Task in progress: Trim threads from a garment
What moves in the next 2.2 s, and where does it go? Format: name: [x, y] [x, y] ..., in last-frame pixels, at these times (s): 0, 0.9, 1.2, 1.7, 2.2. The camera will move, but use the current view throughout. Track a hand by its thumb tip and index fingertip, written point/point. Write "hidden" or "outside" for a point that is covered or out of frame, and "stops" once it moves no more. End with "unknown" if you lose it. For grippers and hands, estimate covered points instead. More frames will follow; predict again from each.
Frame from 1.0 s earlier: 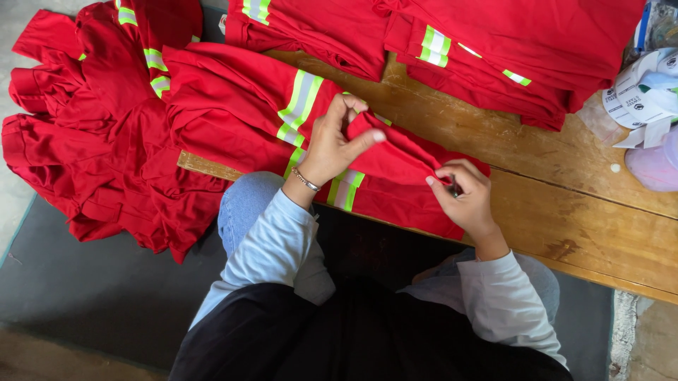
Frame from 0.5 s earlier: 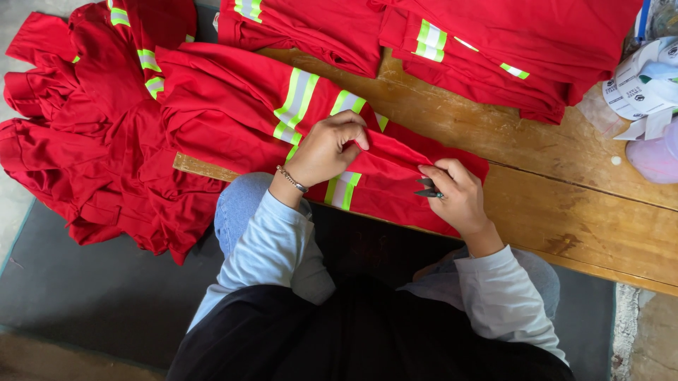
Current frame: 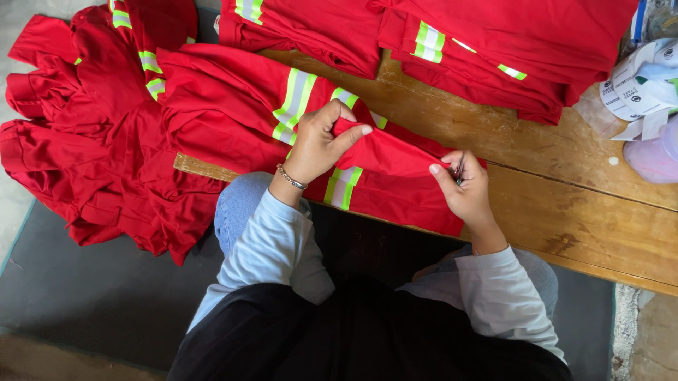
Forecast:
small black thread snips: [457, 175] [446, 175] [434, 175] [432, 196] [428, 187]
left hand: [366, 130]/[354, 122] [339, 109]/[340, 93] [356, 131]/[370, 120] [382, 191]/[368, 191] [389, 218]/[400, 180]
right hand: [435, 165]/[444, 160] [418, 185]/[424, 160] [412, 180]/[410, 163] [415, 214]/[418, 204] [421, 192]/[426, 189]

